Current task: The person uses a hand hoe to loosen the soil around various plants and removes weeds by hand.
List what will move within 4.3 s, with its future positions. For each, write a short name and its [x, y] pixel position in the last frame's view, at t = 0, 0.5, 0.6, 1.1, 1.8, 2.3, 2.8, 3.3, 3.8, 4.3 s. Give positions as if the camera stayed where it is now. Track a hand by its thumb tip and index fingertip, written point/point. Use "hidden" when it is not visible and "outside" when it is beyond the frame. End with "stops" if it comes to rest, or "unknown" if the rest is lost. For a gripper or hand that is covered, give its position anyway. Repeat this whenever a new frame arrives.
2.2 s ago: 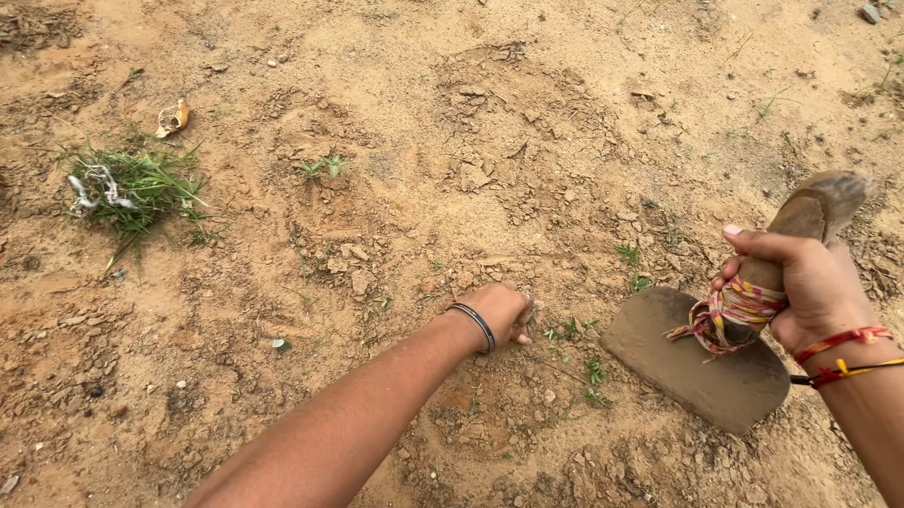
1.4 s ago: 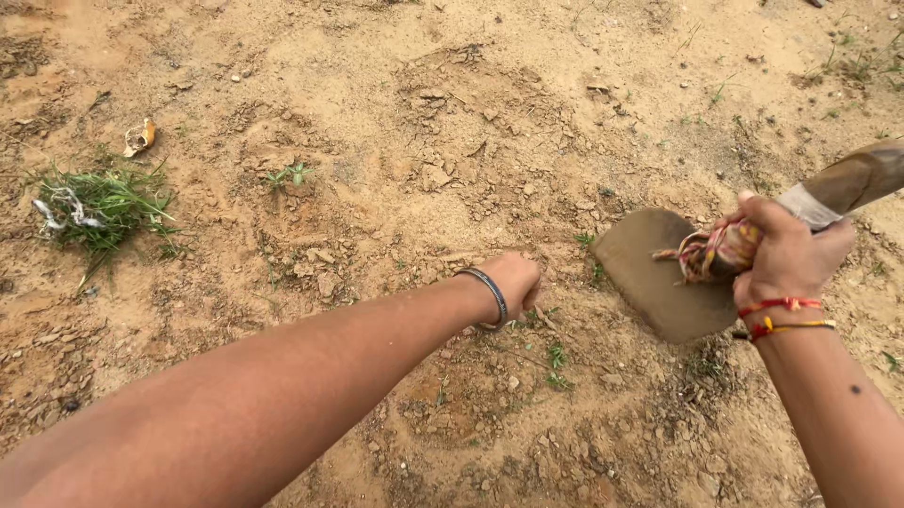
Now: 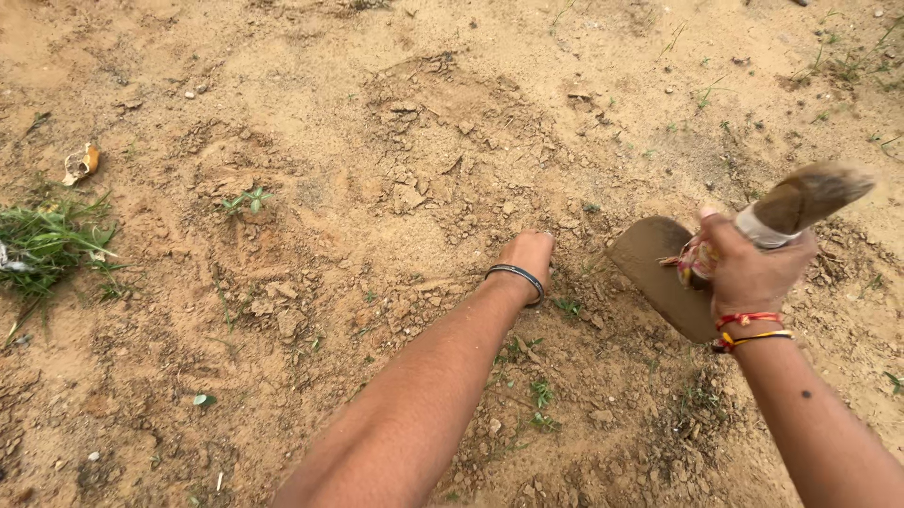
hand hoe with yarn-wrapped wooden handle: [709, 255] [685, 250] [685, 251] [680, 250] [680, 250] [690, 255] [668, 320] [667, 328] [678, 306] [686, 300]
left hand: [543, 276]/[542, 262] [550, 275]/[544, 262] [565, 271]/[563, 258] [581, 284]/[578, 284] [544, 329]/[545, 330] [523, 396]/[524, 393] [544, 456]/[546, 432] [522, 369]/[514, 362] [530, 357]/[533, 337] [532, 366]/[526, 359]
right hand: [716, 206]/[747, 207] [671, 213]/[690, 219] [669, 213]/[692, 218] [661, 215]/[676, 222] [664, 215]/[674, 224] [702, 199]/[758, 205] [675, 266]/[724, 264] [677, 271]/[728, 270] [682, 244]/[710, 243] [694, 239]/[724, 239]

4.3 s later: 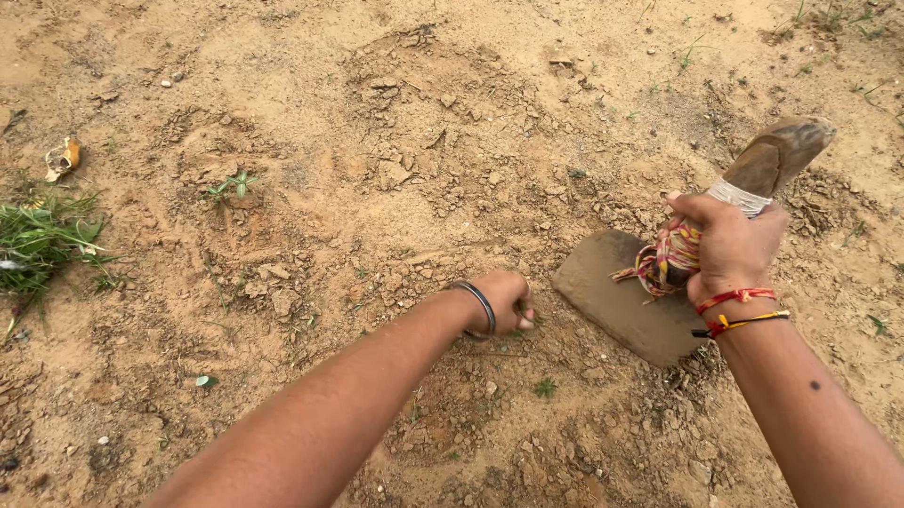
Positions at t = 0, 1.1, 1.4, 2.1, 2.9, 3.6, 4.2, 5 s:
hand hoe with yarn-wrapped wooden handle: [675, 254] [670, 276] [648, 312] [687, 295] [691, 301] [648, 295] [634, 297] [630, 300]
small handful of green weeds: hidden hidden [483, 341] hidden hidden hidden [486, 292] hidden
left hand: [529, 329]/[524, 323] [531, 388]/[526, 381] [485, 364]/[478, 355] [533, 378]/[542, 361] [511, 313]/[521, 305] [465, 311]/[467, 308] [497, 314]/[487, 301] [476, 341]/[467, 331]
right hand: [681, 193]/[710, 192] [663, 218]/[689, 216] [648, 255]/[664, 250] [692, 232]/[718, 236] [701, 242]/[725, 236] [654, 234]/[675, 233] [634, 242]/[651, 243] [625, 247]/[648, 245]

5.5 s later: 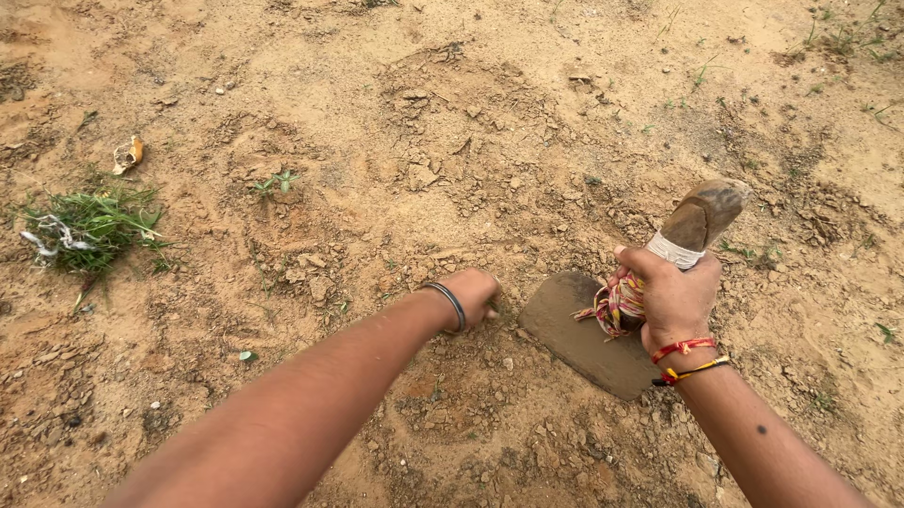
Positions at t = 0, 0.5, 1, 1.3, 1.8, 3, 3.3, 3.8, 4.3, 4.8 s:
hand hoe with yarn-wrapped wooden handle: [629, 296] [598, 277] [579, 293] [581, 294] [580, 295] [586, 296] [585, 293] [587, 295] [565, 285] [400, 263]
small handful of green weeds: hidden [413, 353] [433, 346] [447, 333] [441, 361] [371, 294] [397, 330] [422, 315] [290, 255] [299, 265]
left hand: [498, 320]/[487, 316] [411, 354]/[410, 350] [436, 344]/[426, 346] [449, 335]/[439, 329] [442, 378]/[441, 368] [373, 304]/[370, 298] [406, 349]/[399, 335] [425, 331]/[426, 320] [307, 264]/[308, 256] [311, 274]/[294, 265]
right hand: [626, 248]/[651, 245] [589, 232]/[615, 229] [567, 255]/[583, 257] [570, 256]/[584, 258] [571, 257]/[583, 263] [580, 255]/[593, 261] [580, 254]/[591, 260] [578, 256]/[592, 267] [556, 236]/[574, 240] [370, 232]/[389, 217]

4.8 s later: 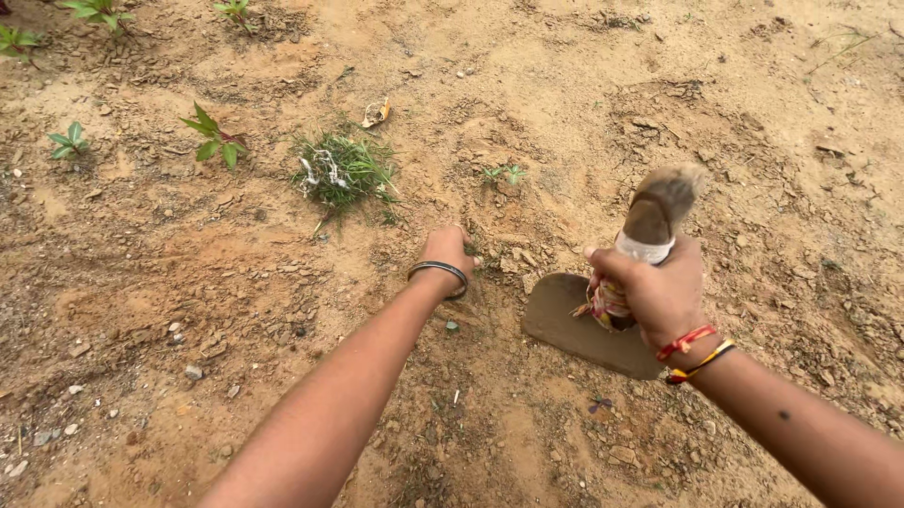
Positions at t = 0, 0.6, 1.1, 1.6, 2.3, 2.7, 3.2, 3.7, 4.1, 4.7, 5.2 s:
hand hoe with yarn-wrapped wooden handle: [616, 288] [606, 301] [609, 306] [611, 310] [778, 338] [760, 337] [726, 336] [739, 330] [738, 285] [708, 285] [692, 327]
small handful of green weeds: [470, 250] [465, 245] [327, 124] hidden hidden hidden hidden hidden hidden hidden hidden
left hand: [479, 262]/[465, 249] [475, 254]/[468, 247] [341, 135]/[322, 141] [368, 134]/[343, 149] [561, 323]/[564, 312] [590, 374]/[578, 354] [574, 334]/[567, 340] [547, 315]/[556, 318] [544, 290]/[553, 288] [541, 292]/[550, 288] [543, 300]/[555, 293]
right hand: [596, 249]/[617, 239] [589, 274]/[603, 273] [593, 282]/[609, 281] [598, 285]/[612, 284] [817, 274]/[853, 275] [780, 269]/[806, 277] [750, 266]/[769, 274] [756, 261]/[767, 272] [776, 217]/[793, 234] [712, 225]/[731, 233] [682, 272]/[704, 271]

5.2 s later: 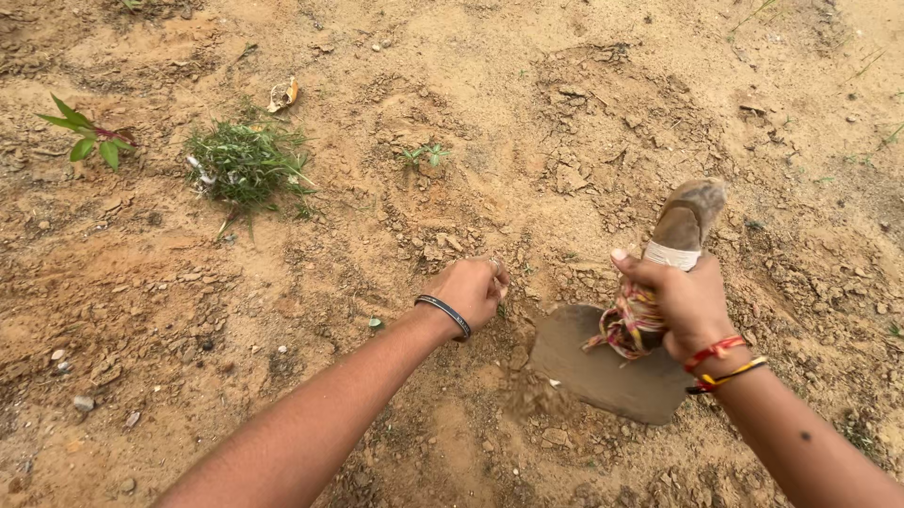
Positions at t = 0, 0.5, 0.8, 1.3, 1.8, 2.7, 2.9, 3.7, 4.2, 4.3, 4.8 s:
hand hoe with yarn-wrapped wooden handle: [636, 315] [667, 348] [666, 299] [654, 352] [736, 392] [707, 499] outside outside outside [653, 495] [576, 413]
left hand: [489, 296]/[501, 287] [494, 299]/[502, 288] [468, 333]/[476, 317] [469, 385]/[476, 358] [510, 444]/[520, 412] [515, 457]/[521, 435] [567, 463]/[572, 442] outside/[550, 481] outside/[509, 501] outside/[495, 484] outside/[424, 507]
right hand: [623, 258]/[644, 255] [642, 299]/[662, 299] [643, 251]/[666, 250] [633, 308]/[644, 295] [717, 358]/[738, 340] [698, 463]/[724, 444] outside [833, 496]/outside [721, 437]/[730, 450] [663, 431]/[679, 436] [590, 337]/[603, 357]

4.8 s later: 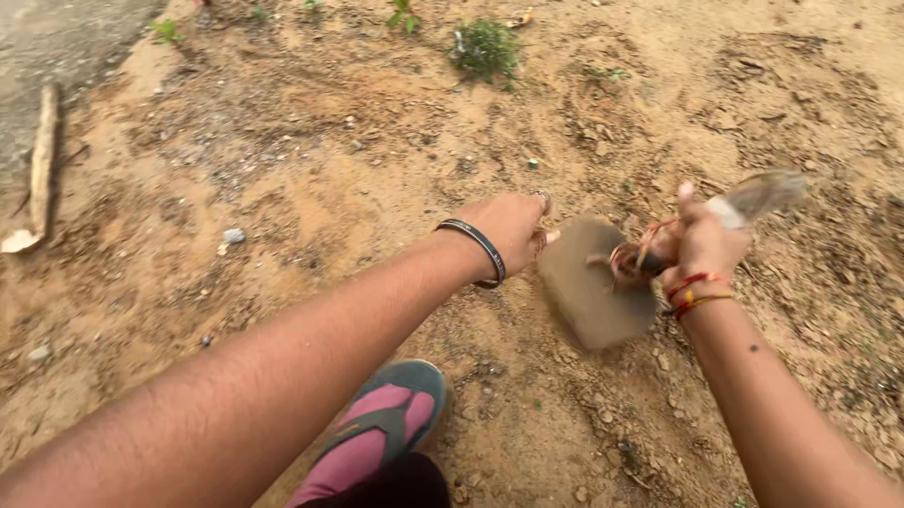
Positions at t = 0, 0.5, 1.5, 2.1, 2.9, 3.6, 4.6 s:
hand hoe with yarn-wrapped wooden handle: [648, 255] [626, 268] [667, 370] outside outside outside outside
left hand: [547, 240]/[537, 225] [495, 380]/[495, 350] [494, 337]/[497, 336] [683, 478]/[688, 464] outside/[654, 486] [687, 491]/[689, 492] outside
right hand: [679, 194]/[684, 214] [636, 199]/[649, 213] [682, 315]/[694, 333] outside outside outside outside

